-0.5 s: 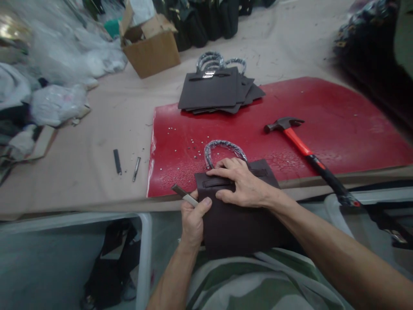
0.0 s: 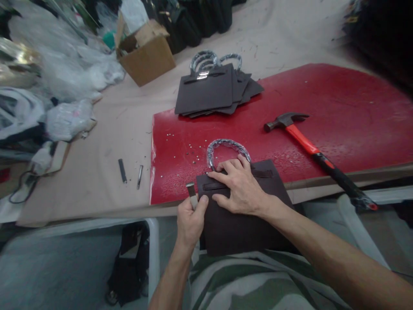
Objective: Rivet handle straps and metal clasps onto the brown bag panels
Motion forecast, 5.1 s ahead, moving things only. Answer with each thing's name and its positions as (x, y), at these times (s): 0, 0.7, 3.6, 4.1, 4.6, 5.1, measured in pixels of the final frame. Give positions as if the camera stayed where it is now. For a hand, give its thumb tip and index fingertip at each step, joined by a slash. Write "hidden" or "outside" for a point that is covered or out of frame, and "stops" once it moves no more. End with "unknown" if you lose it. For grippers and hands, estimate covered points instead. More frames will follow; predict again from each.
claw hammer with orange and black handle: (312, 152) (312, 152) (279, 177) (316, 144) (328, 145) (328, 145)
two-pronged metal punch: (193, 196) (173, 188) (205, 180) (203, 182) (179, 179) (239, 163)
left hand: (205, 196)/(207, 199) (189, 186)/(187, 182) (206, 186)/(210, 182) (207, 187)/(211, 182) (196, 180)/(197, 177) (252, 169)/(254, 167)
right hand: (214, 196)/(209, 176) (214, 194)/(209, 173) (303, 216)/(325, 228) (313, 148)/(311, 152) (259, 193)/(257, 163) (257, 196)/(257, 167)

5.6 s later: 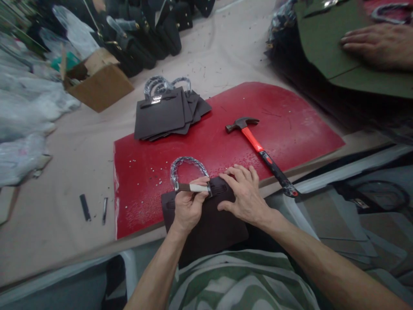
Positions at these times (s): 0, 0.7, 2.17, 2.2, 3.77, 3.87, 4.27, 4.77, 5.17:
claw hammer with orange and black handle: (261, 152) (261, 152) (261, 152) (261, 152) hidden outside (270, 160) (254, 150) (254, 150)
two-pronged metal punch: (194, 188) (199, 186) (201, 184) (201, 184) (219, 183) (219, 185) (218, 184) (176, 178) (115, 190)
left hand: (205, 190)/(207, 186) (211, 190)/(212, 186) (210, 188)/(213, 184) (210, 188)/(213, 184) (219, 192)/(223, 192) (219, 192)/(222, 192) (219, 191)/(221, 192) (185, 183)/(191, 179) (119, 196)/(120, 201)
right hand: (218, 203)/(220, 177) (217, 204)/(220, 178) (229, 207)/(235, 212) (229, 207)/(234, 212) outside/(410, 261) (372, 256)/(372, 261) (271, 165)/(274, 173) (221, 197)/(210, 181) (214, 193)/(209, 189)

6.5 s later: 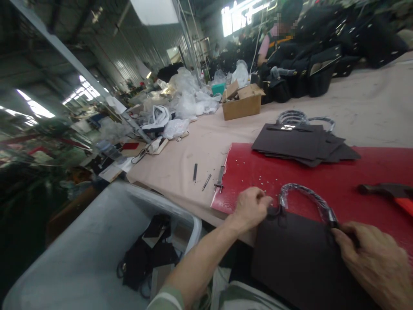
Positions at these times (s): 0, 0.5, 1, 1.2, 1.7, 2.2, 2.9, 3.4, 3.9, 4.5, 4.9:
brown bag panel with handle: (303, 258) (308, 262) (308, 266) (304, 265) (306, 272) (307, 272) (318, 276) stops
claw hammer with orange and black handle: (405, 205) (405, 205) (405, 205) (405, 205) (405, 205) (405, 205) outside outside outside outside outside
flat dark metal chisel: (195, 172) (193, 170) (191, 167) (214, 180) (274, 228) (276, 229) (285, 225) (297, 229) (302, 226) (293, 228) (283, 231)
right hand: (337, 231)/(341, 235) (314, 238)/(315, 221) (300, 252)/(305, 226) (299, 249)/(306, 226) (299, 249)/(307, 226) (301, 249)/(309, 226) outside outside unknown

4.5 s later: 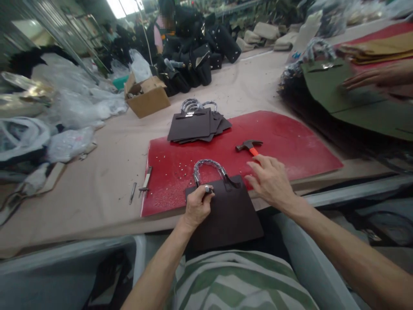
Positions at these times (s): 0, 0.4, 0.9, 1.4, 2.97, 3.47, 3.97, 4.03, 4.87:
brown bag panel with handle: (222, 215) (221, 214) (220, 212) (221, 210) (217, 218) (217, 218) (217, 218) (217, 218) (217, 208)
claw hammer with orange and black handle: (263, 164) (266, 167) (266, 167) (266, 167) (269, 171) (289, 177) (265, 167) (260, 164) (262, 171)
flat dark metal chisel: (209, 190) (205, 194) (204, 191) (205, 189) (215, 185) (215, 184) (218, 185) (219, 183) (110, 187)
left hand: (210, 193)/(212, 190) (209, 193)/(210, 190) (209, 191)/(211, 187) (211, 189)/(213, 187) (215, 190)/(218, 185) (215, 191)/(217, 186) (217, 191)/(218, 185) (217, 190)/(218, 184) (119, 190)/(115, 194)
right hand: (247, 177)/(246, 169) (220, 197)/(218, 180) (220, 197)/(218, 180) (220, 198)/(218, 181) (264, 167)/(267, 178) (264, 181)/(272, 191) (257, 165)/(261, 171) (249, 169)/(250, 167) (220, 200)/(215, 181)

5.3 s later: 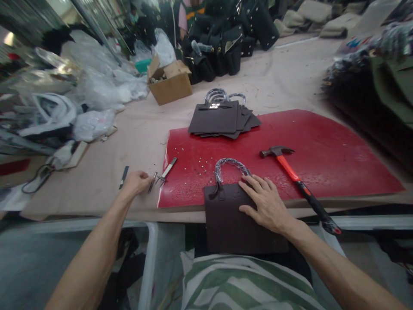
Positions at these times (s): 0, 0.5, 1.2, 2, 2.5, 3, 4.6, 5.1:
brown bag panel with handle: (241, 217) (242, 219) (243, 220) (244, 219) (244, 219) (244, 219) (237, 207) (66, 288)
claw hammer with orange and black handle: (297, 181) (297, 181) (297, 181) (300, 181) (332, 191) (299, 223) hidden hidden
thin round metal punch: (152, 182) (140, 173) (231, 185) (237, 190) (238, 191) (237, 192) (181, 165) (181, 165)
left hand: (152, 178)/(147, 182) (147, 174)/(146, 175) (231, 187)/(232, 187) (236, 192)/(240, 192) (237, 193)/(242, 192) (237, 194)/(242, 192) (231, 190)/(216, 185) outside
right hand: (241, 204)/(239, 183) (241, 205)/(239, 184) (240, 205)/(239, 183) (289, 181)/(294, 174) (310, 190)/(311, 203) (301, 216)/(310, 226) unknown

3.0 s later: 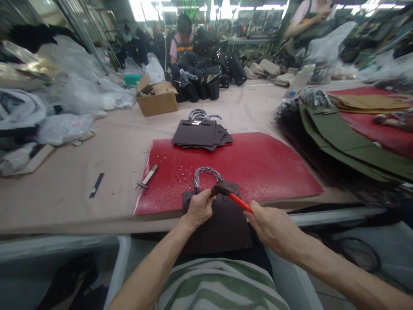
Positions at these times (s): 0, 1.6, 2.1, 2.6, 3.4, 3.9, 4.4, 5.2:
brown bag panel with handle: (216, 220) (211, 210) outside hidden hidden hidden hidden hidden
brown bag panel with handle: (195, 133) (195, 133) (195, 133) (195, 133) (195, 138) (185, 135) (212, 200) (218, 205)
claw hammer with orange and black handle: (253, 213) hidden hidden (258, 176) stops
thin round metal punch: (212, 195) (164, 172) stops
left hand: (212, 197)/(216, 195) (207, 193)/(194, 190) outside (142, 189)/(145, 184) (199, 112)/(194, 113) (177, 99)/(171, 105) (189, 169)/(188, 176) (117, 176)/(123, 181)

